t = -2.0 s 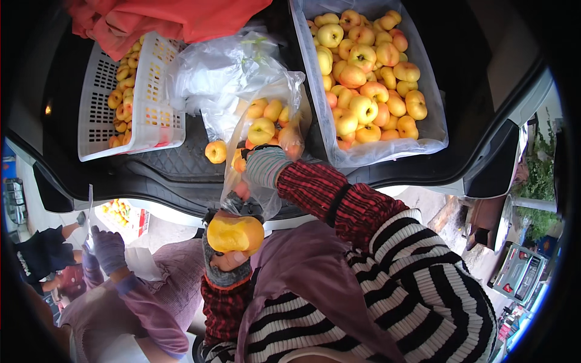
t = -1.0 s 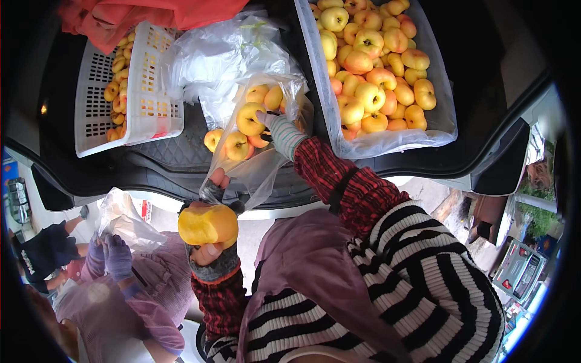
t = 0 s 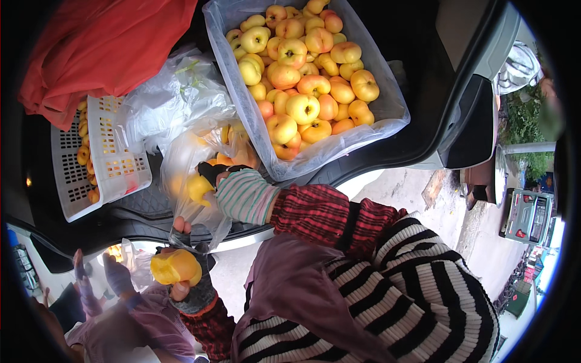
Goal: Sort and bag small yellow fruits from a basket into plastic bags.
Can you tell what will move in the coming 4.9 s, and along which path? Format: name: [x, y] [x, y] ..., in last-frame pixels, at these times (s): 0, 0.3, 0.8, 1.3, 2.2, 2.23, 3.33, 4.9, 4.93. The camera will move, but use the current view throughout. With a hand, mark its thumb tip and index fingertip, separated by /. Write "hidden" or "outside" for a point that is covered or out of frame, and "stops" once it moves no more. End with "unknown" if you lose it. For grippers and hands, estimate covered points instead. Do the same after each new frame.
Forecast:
bitten yellow peach: [176, 268] [186, 263] [192, 261] [188, 265] [170, 255] [170, 255] [167, 249] [172, 231] [172, 231]
clear plastic bag of peaches: [202, 180] [211, 160] [213, 155] [216, 167] [207, 164] [206, 163] [203, 157] [203, 151] [202, 152]
yellow flat peach: [200, 188] [224, 183] [251, 161] [205, 182] hidden hidden hidden hidden hidden
left hand: [184, 285]/[171, 244] [195, 281]/[176, 235] [195, 278]/[182, 237] [189, 280]/[178, 236] [178, 273]/[163, 228] [177, 272]/[162, 227] [174, 267]/[157, 217] [180, 248]/[163, 203] [179, 248]/[163, 203]
right hand: [214, 196]/[220, 186] [227, 194]/[228, 181] [257, 177]/[249, 164] [202, 169]/[202, 165] [319, 94]/[327, 93] [323, 97]/[330, 93] [336, 99]/[335, 89] [295, 38]/[295, 40] [299, 52]/[302, 51]

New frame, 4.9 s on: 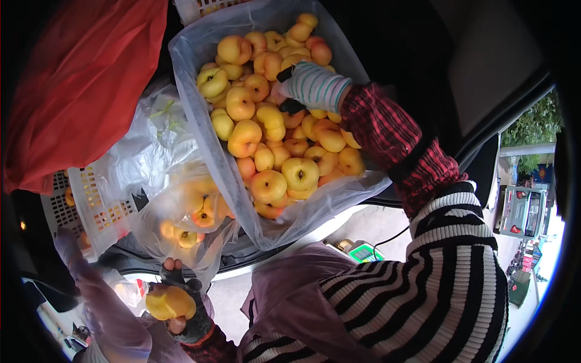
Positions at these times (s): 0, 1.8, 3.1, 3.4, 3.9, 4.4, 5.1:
bitten yellow peach: [171, 303] [184, 304] [191, 309] [189, 311] [182, 313] stops
clear plastic bag of peaches: [186, 222] [184, 237] [195, 237] [194, 234] stops
large orange-yellow flat peach: hidden hidden hidden hidden [341, 134] [327, 116] [289, 93]
left hand: [180, 318]/[157, 276] [179, 318]/[167, 283] [199, 326]/[180, 287] [198, 326]/[180, 289] [189, 330]/[173, 294] [188, 326]/[170, 286] [192, 324]/[174, 288]
right hand: [284, 94]/[287, 91] [280, 159]/[293, 143] [301, 111]/[299, 98] [328, 148]/[326, 136] [344, 140]/[345, 128] [331, 127]/[320, 104] [294, 123]/[288, 97]

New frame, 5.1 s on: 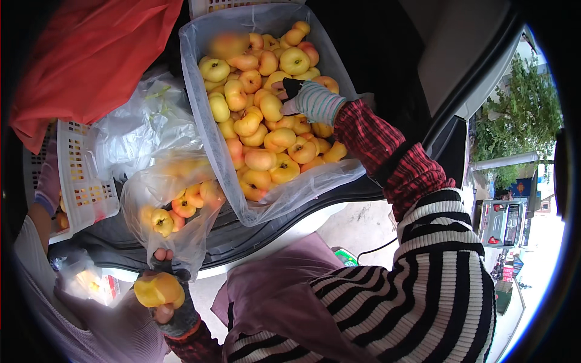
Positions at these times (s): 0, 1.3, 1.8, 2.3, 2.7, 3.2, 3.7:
bitten yellow peach: [159, 290] [153, 303] [158, 304] [139, 291] [139, 276] [158, 288] [166, 297]
clear plastic bag of peaches: [174, 207] [168, 224] [164, 227] [171, 216] [174, 204] [181, 206] [183, 202]
large orange-yellow flat peach: [278, 86] [205, 174] [180, 217] [204, 220] stops
left hand: [168, 307]/[150, 266] [162, 322]/[148, 278] [166, 326]/[158, 283] [145, 308]/[134, 265] [147, 293]/[129, 250] [164, 300]/[142, 254] [179, 312]/[152, 275]
right hand: [281, 110]/[276, 90] [227, 184]/[216, 161] [185, 228]/[189, 216] [219, 189]/[220, 178] [283, 120]/[290, 116] [265, 97]/[265, 93] [284, 115]/[286, 109]

